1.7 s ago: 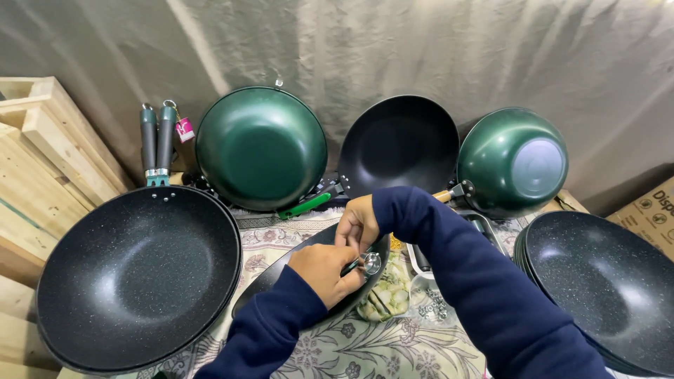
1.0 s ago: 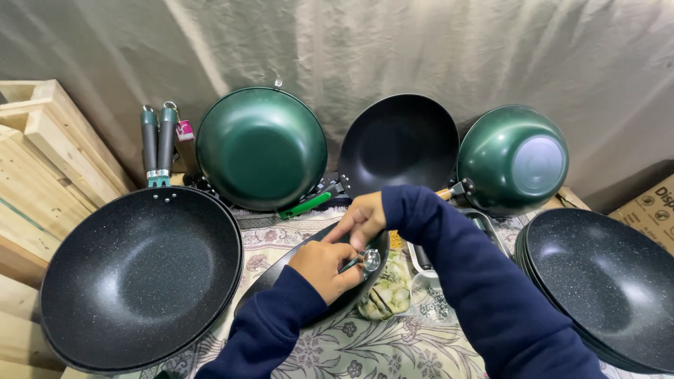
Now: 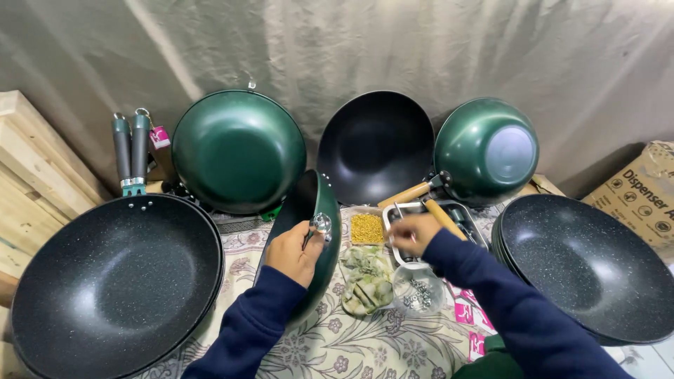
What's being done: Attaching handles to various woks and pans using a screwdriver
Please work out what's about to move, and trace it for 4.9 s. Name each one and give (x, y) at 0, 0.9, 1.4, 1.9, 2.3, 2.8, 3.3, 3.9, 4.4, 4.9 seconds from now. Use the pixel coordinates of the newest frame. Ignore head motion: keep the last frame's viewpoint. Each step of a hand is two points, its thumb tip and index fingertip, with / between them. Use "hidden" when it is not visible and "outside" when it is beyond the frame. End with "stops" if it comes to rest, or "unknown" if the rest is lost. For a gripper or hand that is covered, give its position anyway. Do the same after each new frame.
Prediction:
metal handle bracket: (321, 224) (316, 223) (323, 227) (334, 232) (340, 234) (343, 236) (343, 236) (343, 235) (344, 237) (340, 234)
left hand: (318, 235)/(319, 236) (314, 232)/(318, 233) (321, 236)/(324, 233) (334, 235)/(327, 248) (338, 240)/(331, 249) (339, 240)/(335, 247) (339, 239)/(332, 251) (340, 240)/(331, 251) (342, 241)/(342, 242) (338, 238)/(338, 246)
right hand: (389, 245)/(388, 237) (404, 275)/(405, 277) (377, 253)/(389, 250) (348, 226)/(346, 224) (346, 231)/(346, 229) (351, 233)/(344, 217) (348, 230)/(345, 225) (348, 231)/(345, 226) (348, 227)/(351, 232) (371, 228)/(351, 231)

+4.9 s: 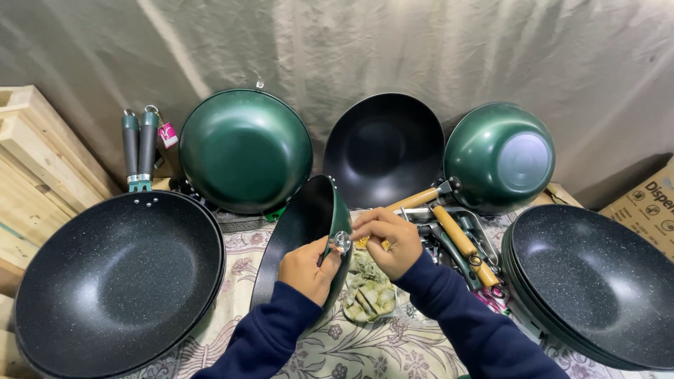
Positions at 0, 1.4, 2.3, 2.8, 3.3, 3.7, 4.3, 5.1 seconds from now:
metal handle bracket: (341, 242) (343, 244) (344, 244) (344, 244) (344, 243) (344, 243) (355, 237) (359, 227)
left hand: (339, 246)/(339, 254) (340, 248)/(341, 254) (342, 249)/(342, 247) (342, 248)/(342, 247) (344, 247)/(339, 248) (342, 251)/(337, 251) (342, 260)/(343, 251) (340, 258)/(323, 270)
right hand: (374, 237)/(353, 239) (350, 238)/(347, 235) (350, 241)/(345, 235) (343, 242)/(344, 240) (347, 240)/(346, 240) (340, 259)/(337, 231) (362, 229)/(358, 214) (384, 229)/(384, 204)

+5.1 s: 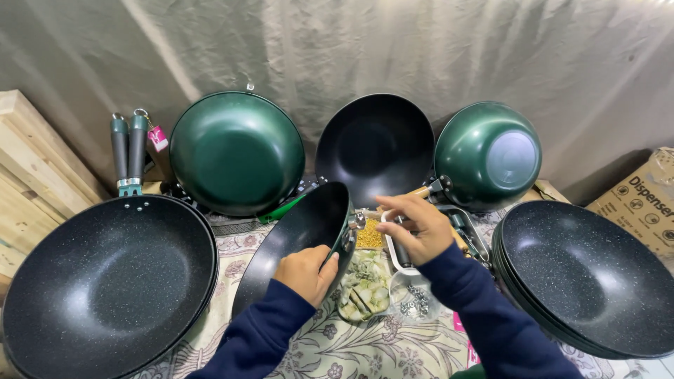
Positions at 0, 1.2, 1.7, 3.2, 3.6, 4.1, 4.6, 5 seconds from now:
green wok with black speckled interior: (294, 254) (293, 245) (293, 245) (291, 243) (288, 245) (285, 247) (276, 249) (277, 254)
metal handle bracket: (354, 225) (342, 217) (342, 218) (344, 215) (345, 217) (350, 218) (346, 227) (346, 227)
left hand: (335, 256)/(319, 269) (328, 243)/(313, 266) (327, 243)/(312, 266) (327, 242)/(316, 258) (326, 243)/(307, 261) (329, 247)/(311, 262) (323, 253)/(304, 265) (320, 250)/(303, 263)
right hand: (378, 226)/(378, 202) (400, 302)/(399, 298) (398, 305)/(399, 300) (407, 288)/(406, 287) (399, 259)/(395, 253) (330, 186)/(337, 181) (324, 242)/(321, 241) (324, 243)/(323, 242)

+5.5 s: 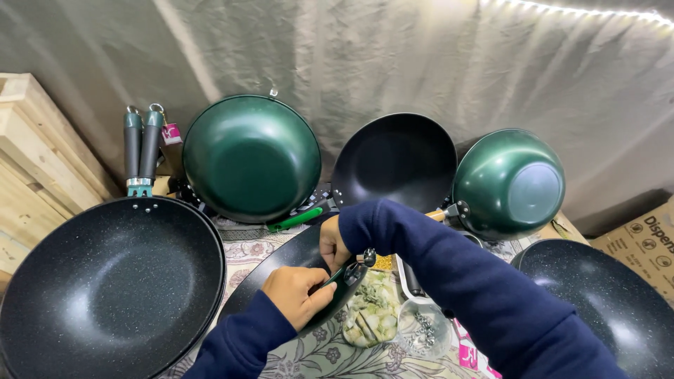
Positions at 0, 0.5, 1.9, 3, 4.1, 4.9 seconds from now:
green wok with black speckled interior: (290, 282) (292, 280) (307, 264) (299, 271) stops
metal handle bracket: (364, 262) (362, 261) (341, 247) (361, 256) (366, 261) (363, 257)
left hand: (334, 285)/(314, 297) (333, 286)/(320, 297) (325, 283)/(331, 268) (342, 294)/(348, 272) stops
right hand: (340, 268)/(335, 274) (330, 266)/(339, 269) (412, 319)/(415, 321) (369, 282)/(372, 280) (362, 283)/(359, 277) (358, 284)/(358, 276)

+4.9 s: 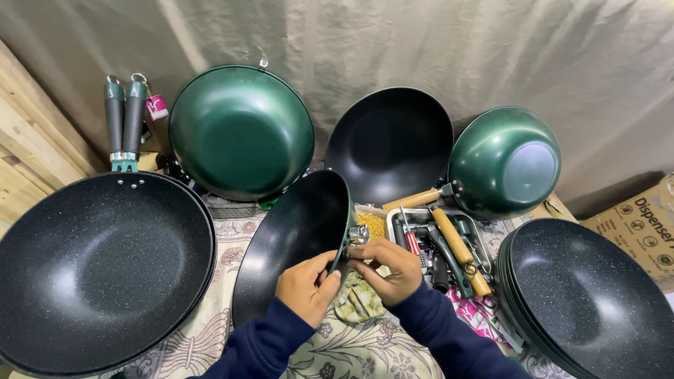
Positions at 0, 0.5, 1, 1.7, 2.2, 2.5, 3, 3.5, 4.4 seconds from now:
green wok with black speckled interior: (292, 248) (293, 250) (290, 246) (291, 248) (291, 250) (293, 249) (291, 250) (293, 251) (302, 261)
metal handle bracket: (357, 236) (357, 237) (349, 232) (353, 233) (357, 236) (357, 236) (358, 237) (357, 238) (381, 252)
left hand: (336, 274)/(342, 254) (336, 274)/(343, 253) (331, 269)/(338, 248) (333, 271)/(340, 253) (335, 275)/(344, 255) (335, 276)/(343, 254) (335, 276)/(344, 257) (336, 276)/(346, 259) (358, 295)/(358, 279)
right hand: (352, 262)/(351, 255) (350, 261)/(350, 251) (350, 263)/(348, 262) (355, 257)/(352, 247) (352, 257)/(351, 251) (351, 258)/(350, 254) (353, 258)/(351, 250) (353, 260)/(352, 254) (355, 261)/(376, 264)

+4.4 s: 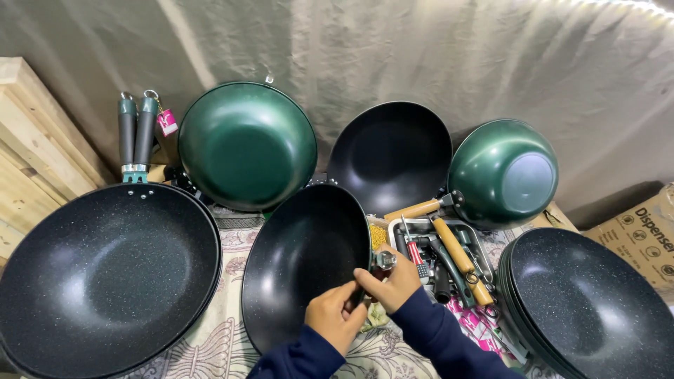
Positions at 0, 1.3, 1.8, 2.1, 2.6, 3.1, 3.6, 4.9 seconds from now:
green wok with black speckled interior: (306, 268) (322, 305) (321, 304) (325, 301) (332, 300) (344, 299) stops
metal handle bracket: (383, 261) (365, 228) (353, 222) (338, 211) (332, 209) (341, 212) stops
flag-patterned screwdriver: (414, 253) (414, 253) (414, 253) (414, 253) (414, 253) (414, 253) (519, 236) (369, 275)
left hand: (360, 304)/(361, 289) (265, 245)/(258, 250) (255, 252)/(250, 254) (253, 256)/(246, 261) (251, 277)/(243, 268) (334, 264)/(333, 248) (439, 254)/(432, 255) (327, 273)/(334, 280)
right hand: (358, 271)/(378, 273) (372, 261)/(370, 243) (378, 278)/(371, 248) (380, 255)/(378, 238) (388, 262)/(382, 243) (419, 238)/(419, 231) (424, 226)/(426, 225) (336, 266)/(338, 276)

